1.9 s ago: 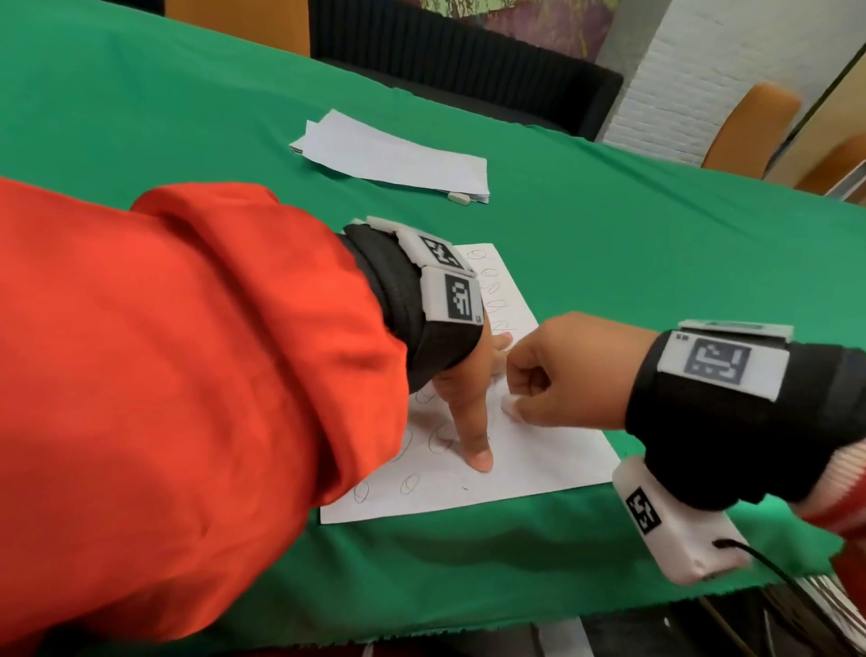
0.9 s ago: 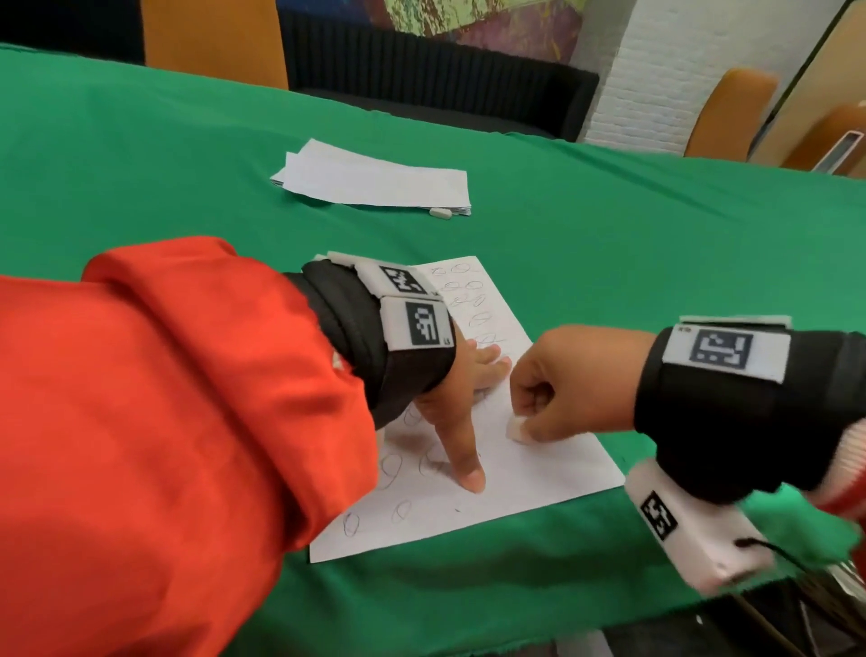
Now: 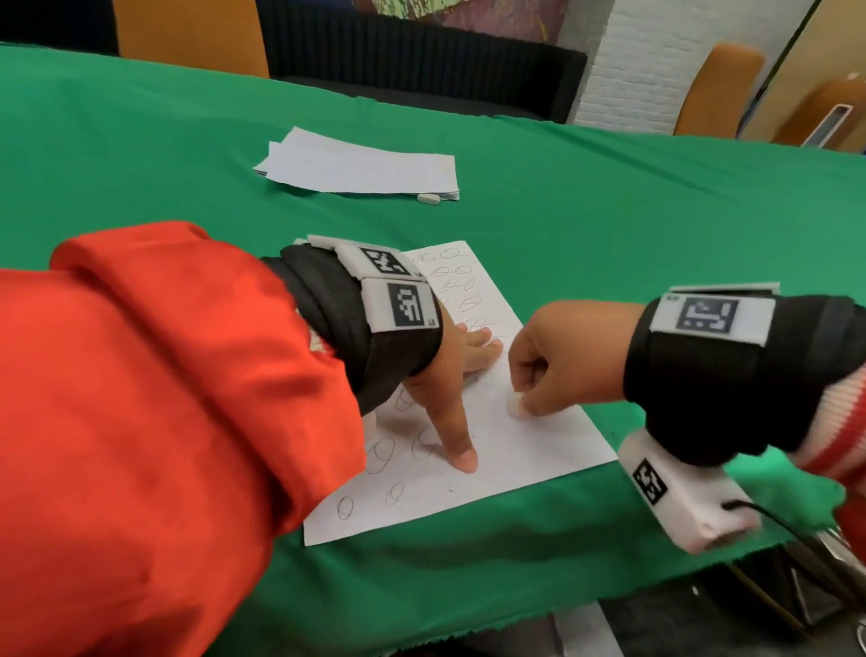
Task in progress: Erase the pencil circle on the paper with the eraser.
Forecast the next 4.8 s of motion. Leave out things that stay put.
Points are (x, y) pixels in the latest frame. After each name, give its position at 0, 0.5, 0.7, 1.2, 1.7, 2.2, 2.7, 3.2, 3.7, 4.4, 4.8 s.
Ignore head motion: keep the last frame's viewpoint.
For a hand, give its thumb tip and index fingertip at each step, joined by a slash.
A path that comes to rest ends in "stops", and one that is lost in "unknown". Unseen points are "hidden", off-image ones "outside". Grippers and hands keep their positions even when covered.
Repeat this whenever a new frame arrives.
small white eraser: (517, 405) (513, 423) (512, 400) (505, 413) (575, 286) (432, 380) (519, 357) (583, 340) (626, 363) (616, 349) (591, 352)
left hand: (474, 460)/(501, 333) (475, 461)/(500, 333) (476, 460)/(502, 336) (475, 461)/(504, 339) (401, 445)/(441, 329) (346, 510)/(375, 373) (341, 510)/(377, 356) stops
right hand: (505, 404)/(530, 398) (502, 415)/(525, 410) (502, 397)/(520, 394) (499, 410)/(518, 409) (569, 285)/(564, 289) (421, 383)/(419, 392) (505, 361)/(498, 366) (569, 349)/(547, 337) (612, 361)/(597, 360) (607, 347)/(594, 347) (579, 361)/(564, 348)

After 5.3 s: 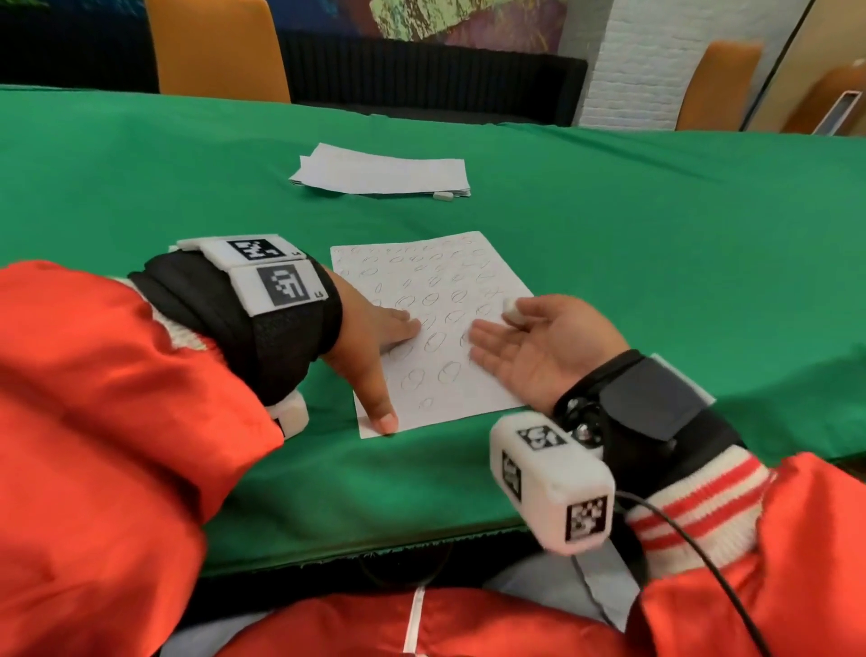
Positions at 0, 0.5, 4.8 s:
small white eraser: (511, 309) (484, 314) (430, 384)
right hand: (509, 311)/(502, 316) (484, 313)/(479, 318) (429, 383)/(446, 386)

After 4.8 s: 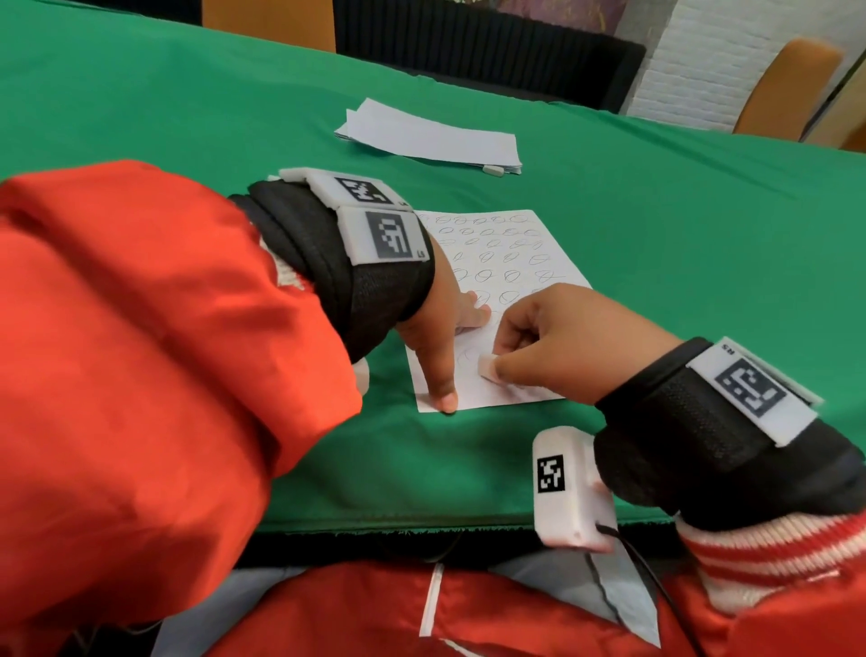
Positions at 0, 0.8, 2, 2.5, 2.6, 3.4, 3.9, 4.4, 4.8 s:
small white eraser: (487, 366) (554, 311) (561, 360) (548, 375) (563, 363) (557, 372) (560, 356) (541, 359) (532, 361)
right hand: (485, 364)/(506, 371) (543, 307)/(564, 324) (551, 352)/(557, 360) (544, 363)/(549, 369) (552, 355)/(560, 364) (548, 364)/(558, 369) (552, 345)/(561, 355) (533, 352)/(540, 360) (524, 353)/(532, 360)

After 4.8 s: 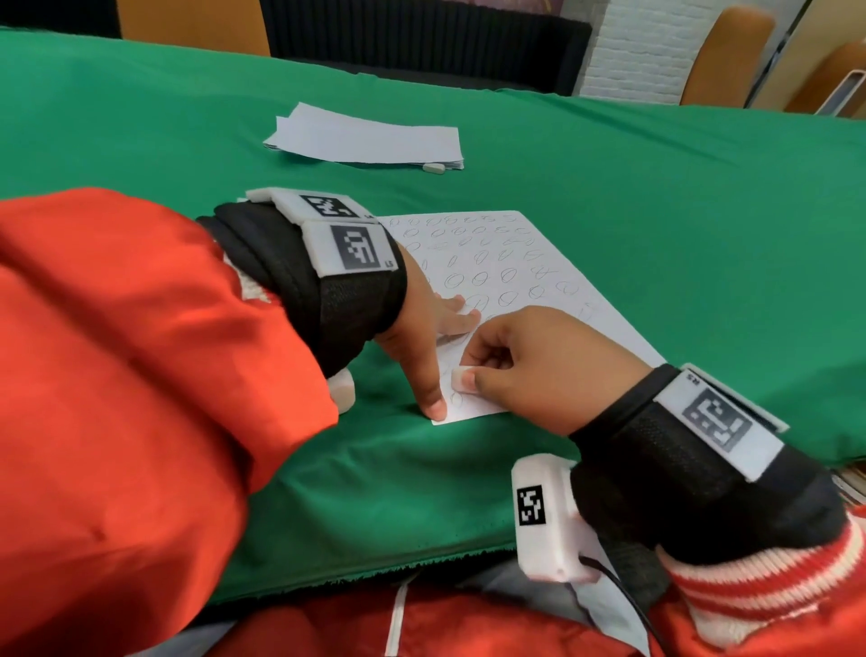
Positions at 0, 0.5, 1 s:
small white eraser: (461, 379) (452, 397) (450, 378)
left hand: (442, 413)/(480, 306) (441, 417)/(481, 322) (442, 414)/(491, 339)
right hand: (453, 370)/(461, 378) (442, 390)/(448, 397) (444, 371)/(453, 379)

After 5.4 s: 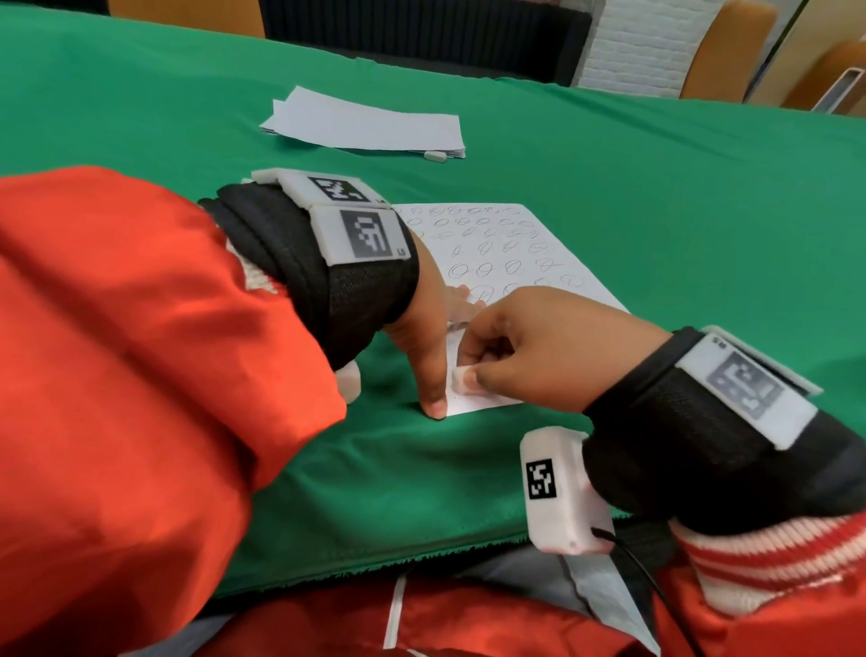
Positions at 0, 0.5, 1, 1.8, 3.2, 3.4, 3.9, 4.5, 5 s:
small white eraser: (463, 381) (461, 389) (470, 374) (559, 273) (461, 318) (526, 292) (545, 274) (491, 282) (535, 270)
right hand: (453, 372)/(455, 376) (449, 379)/(455, 384) (459, 368)/(463, 369) (556, 270)/(560, 274) (458, 316)/(438, 301) (520, 295)/(499, 283) (539, 282)/(518, 275) (486, 293)/(467, 278) (523, 276)/(512, 269)

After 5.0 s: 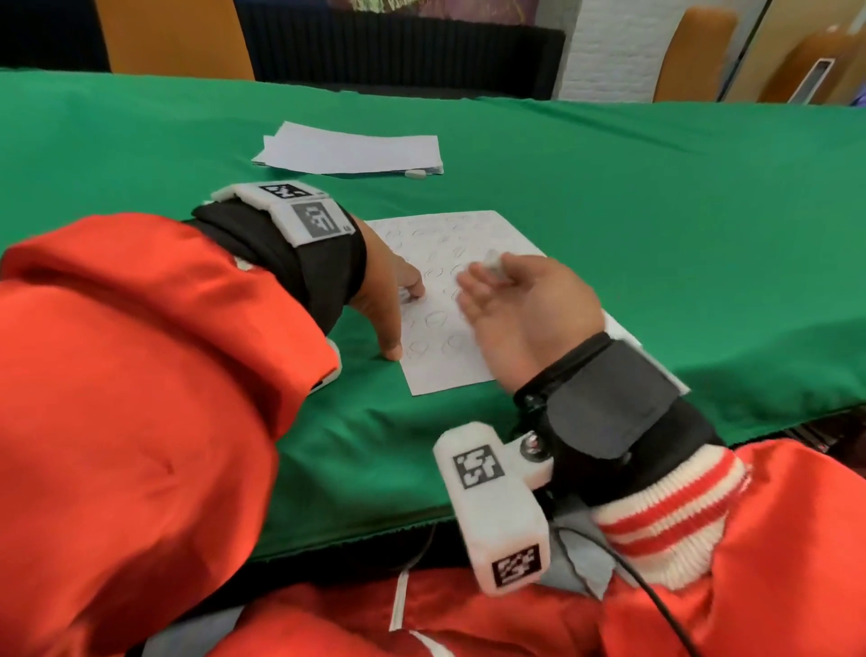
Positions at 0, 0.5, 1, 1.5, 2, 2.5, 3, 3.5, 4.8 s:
small white eraser: (495, 263) (633, 267) (553, 293) (588, 275) (544, 241) (525, 295) (510, 301) (507, 292) (507, 324)
left hand: (399, 341)/(415, 279) (403, 343)/(418, 279) (452, 320)/(459, 257) (480, 356)/(495, 276) (489, 350)/(500, 277) (484, 347)/(485, 272) (488, 348)/(484, 288) (489, 343)/(479, 289) (491, 341)/(488, 279)
right hand: (486, 270)/(474, 263) (626, 268)/(611, 258) (550, 291)/(544, 289) (588, 275)/(577, 272) (532, 241)/(535, 236) (515, 291)/(512, 290) (496, 293)/(486, 295) (495, 283)/(487, 285) (494, 317)/(493, 318)

